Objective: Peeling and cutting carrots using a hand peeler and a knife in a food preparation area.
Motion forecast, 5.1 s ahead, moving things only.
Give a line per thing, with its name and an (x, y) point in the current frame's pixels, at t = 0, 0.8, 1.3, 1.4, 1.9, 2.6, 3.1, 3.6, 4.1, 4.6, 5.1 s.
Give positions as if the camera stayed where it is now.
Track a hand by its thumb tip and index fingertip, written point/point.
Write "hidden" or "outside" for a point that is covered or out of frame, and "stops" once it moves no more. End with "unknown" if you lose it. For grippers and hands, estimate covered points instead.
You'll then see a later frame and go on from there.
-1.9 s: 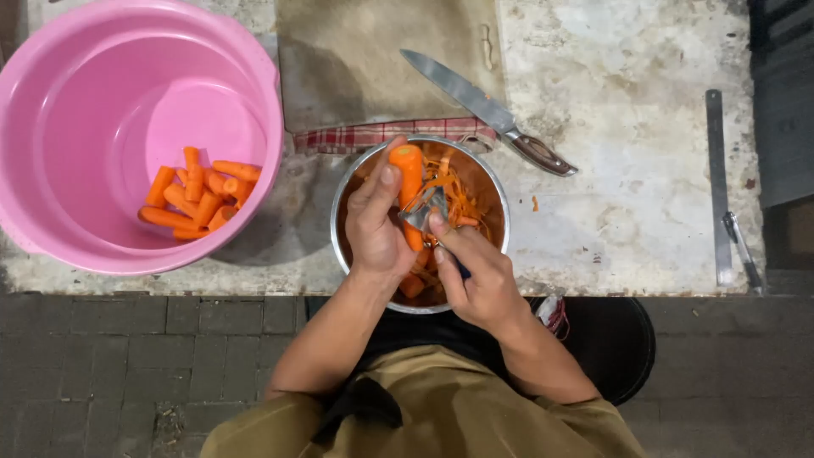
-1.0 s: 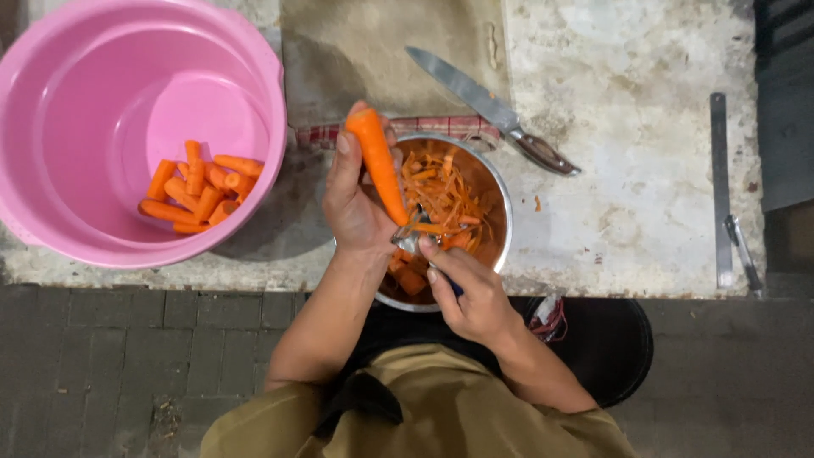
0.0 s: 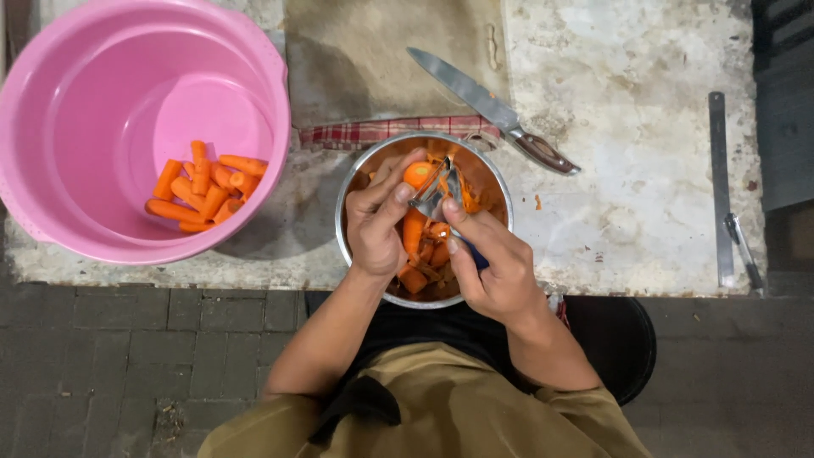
peeled carrot: (416, 204) (417, 193) (394, 171) (393, 170) (373, 159) (420, 209) (424, 209) (412, 184) (382, 162) (409, 190) (412, 203)
blue-handled peeler: (453, 223) (439, 229) (426, 243) (425, 244) (428, 250) (457, 226) (454, 222) (436, 233) (428, 255) (460, 222) (451, 222)
left hand: (408, 189)/(416, 155) (407, 166)/(413, 143) (370, 147)/(380, 121) (367, 144)/(377, 118) (334, 130)/(356, 101) (416, 189)/(421, 160) (420, 181)/(422, 157) (391, 152)/(395, 130) (345, 133)/(360, 107) (390, 164)/(404, 138) (388, 174)/(394, 145)
right hand: (452, 237)/(442, 201) (440, 242)/(433, 212) (428, 259)/(417, 229) (428, 259)/(416, 231) (432, 266)/(421, 238) (458, 238)/(447, 203) (451, 237)/(443, 202) (438, 251)/(429, 220) (431, 271)/(416, 241) (462, 238)/(453, 206) (453, 235)/(440, 200)

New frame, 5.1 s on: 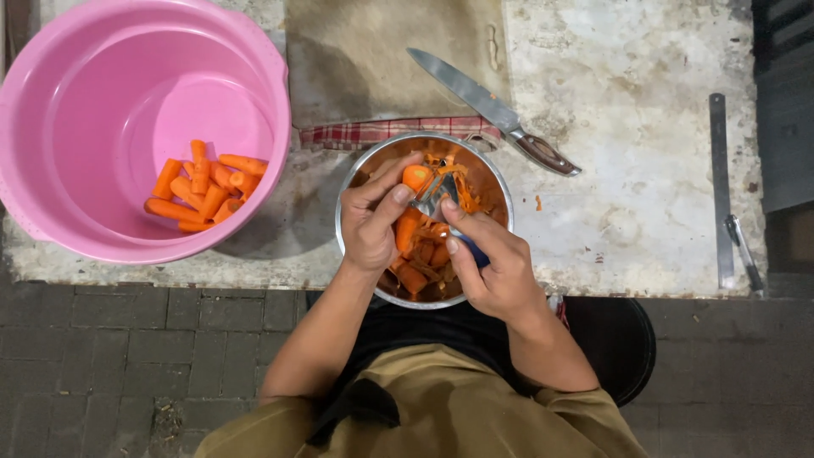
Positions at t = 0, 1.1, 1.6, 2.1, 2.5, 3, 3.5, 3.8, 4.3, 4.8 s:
peeled carrot: (412, 204) (390, 172) (363, 155) (414, 196) (420, 210) (416, 204) (395, 175) (382, 168) (372, 160) (416, 201)
blue-handled peeler: (452, 223) (426, 248) (424, 260) (465, 228) (457, 228) (449, 227) (427, 241) (420, 248) (453, 241) (457, 221)
left hand: (388, 174)/(394, 145) (366, 151)/(372, 124) (327, 131)/(344, 96) (399, 170)/(414, 135) (411, 182)/(426, 148) (405, 178)/(418, 145) (369, 154)/(379, 121) (352, 143)/(359, 111) (341, 131)/(368, 101) (404, 179)/(418, 153)
right hand: (453, 235)/(440, 200) (429, 264)/(415, 236) (424, 274)/(408, 246) (467, 243)/(461, 207) (458, 241)/(451, 206) (445, 241)/(437, 205) (430, 258)/(419, 229) (428, 265)/(415, 237) (454, 263)/(450, 230) (457, 231)/(446, 196)

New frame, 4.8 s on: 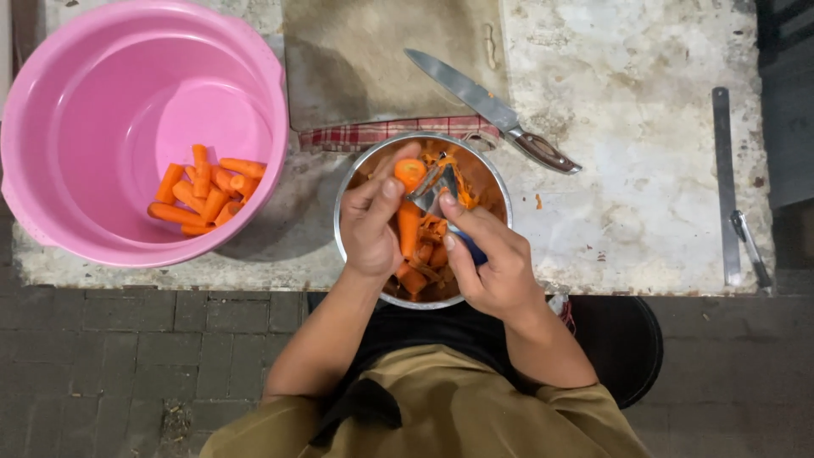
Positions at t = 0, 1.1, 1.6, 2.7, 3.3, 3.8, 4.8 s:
peeled carrot: (410, 201) (391, 183) (365, 164) (407, 205) (402, 193) (379, 168) (398, 209)
blue-handled peeler: (449, 220) (423, 231) (419, 248) (441, 209) (431, 219) (422, 238) (482, 246)
left hand: (397, 180)/(411, 153) (364, 160)/(374, 131) (329, 139)/(343, 107) (391, 172)/(401, 139) (384, 163)/(389, 131) (348, 142)/(352, 114) (438, 218)/(429, 199)
right hand: (449, 230)/(438, 196) (425, 248)/(413, 216) (423, 265)/(409, 235) (438, 226)/(431, 195) (430, 234)/(421, 204) (422, 254)/(413, 227) (494, 242)/(477, 230)

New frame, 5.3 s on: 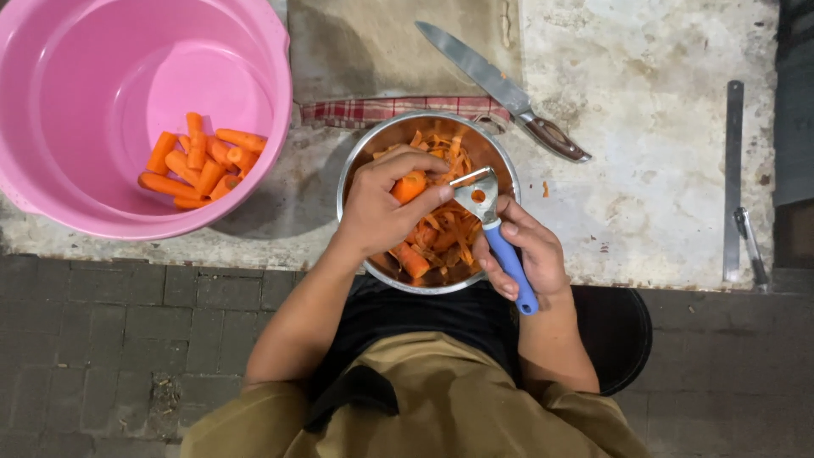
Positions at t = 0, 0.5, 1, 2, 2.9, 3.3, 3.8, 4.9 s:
peeled carrot: (408, 188) (385, 170) (387, 194) (395, 127) (396, 54) (397, 50) stops
blue-handled peeler: (492, 229) (493, 229) (507, 224) (552, 209) (550, 218) stops
wooden-handled kitchen knife: (507, 94) (507, 94) (507, 94) (507, 94) (497, 85) (509, 57) (443, 71) (426, 59)
left hand: (451, 189)/(449, 169) (417, 162)/(414, 146) (389, 169)/(398, 144) (404, 149)/(410, 109) (393, 69)/(394, 51) (391, 69)/(393, 52) (393, 63)/(395, 48) (396, 62)/(395, 50)
right hand: (504, 227)/(484, 213) (503, 228)/(486, 209) (516, 226)/(503, 204) (546, 228)/(553, 200) (533, 142)/(542, 103) (541, 115)/(533, 82) (489, 111)/(468, 80) (472, 92)/(446, 64)

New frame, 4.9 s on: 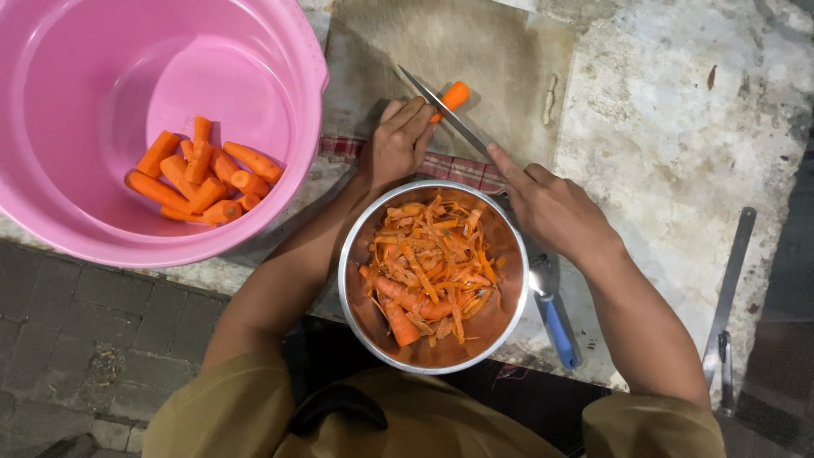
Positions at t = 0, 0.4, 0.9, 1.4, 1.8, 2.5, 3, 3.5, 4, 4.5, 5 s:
peeled carrot: (441, 107) (442, 105) (447, 95) (470, 100) (391, 110) (159, 179) (161, 204) stops
blue-handled peeler: (548, 305) (548, 305) (548, 305) (548, 305) (548, 305) (548, 305) (548, 305) (548, 305) (548, 305) (555, 306) (557, 322)
wooden-handled kitchen knife: (468, 134) (455, 124) (553, 110) (570, 130) (557, 139) (562, 140) (536, 152) (510, 173) (505, 187) stops
unpeeled carrot: (398, 293) (398, 293) (398, 293) (398, 293) (398, 293) (398, 293) (398, 293) hidden hidden hidden (447, 293)
left hand: (435, 123)/(437, 112) (435, 124)/(437, 110) (443, 97)/(446, 62) (477, 107)/(474, 82) (390, 119)/(403, 82) (166, 199)/(160, 186) (381, 306)/(384, 287) (410, 285)/(407, 282) (410, 296)/(415, 281) (443, 279)/(454, 272) (441, 312)/(452, 290)
right hand: (511, 189)/(490, 152) (495, 178)/(476, 141) (558, 153)/(571, 111) (574, 170)/(601, 124) (569, 171)/(590, 123) (564, 170)/(585, 128) (547, 190)/(554, 154) (536, 199)/(524, 176) (575, 223)/(582, 185) (551, 331)/(566, 299) (542, 352)/(557, 320)

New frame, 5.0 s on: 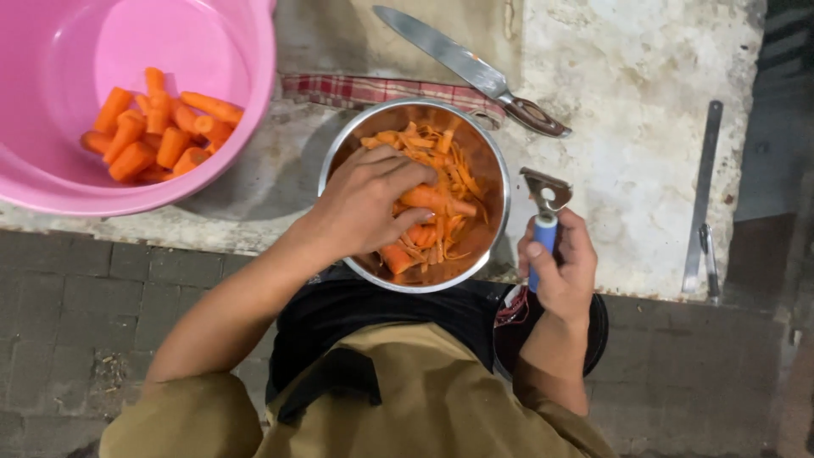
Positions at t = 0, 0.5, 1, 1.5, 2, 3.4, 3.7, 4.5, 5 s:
blue-handled peeler: (544, 223) (472, 204) (457, 213) (447, 216) (442, 214) (424, 223) (420, 234) (423, 245) (456, 219)
unpeeled carrot: (432, 200) (419, 186) (422, 181) (412, 190) (412, 199) (394, 163) (386, 150) (359, 126) (407, 175)
left hand: (428, 211)/(435, 183) (419, 187)/(420, 151) (414, 183)/(428, 139) (405, 185)/(418, 148) (401, 180)/(411, 146) (381, 134)/(382, 105) (366, 129)/(373, 103) (317, 103)/(347, 56) (394, 162)/(413, 126)
right hand: (532, 245)/(543, 212) (435, 222)/(462, 199) (457, 250)/(462, 209) (445, 242)/(447, 203) (442, 235)/(441, 198) (426, 247)/(421, 211) (425, 252)/(418, 217) (421, 267)/(419, 233) (459, 243)/(461, 206)

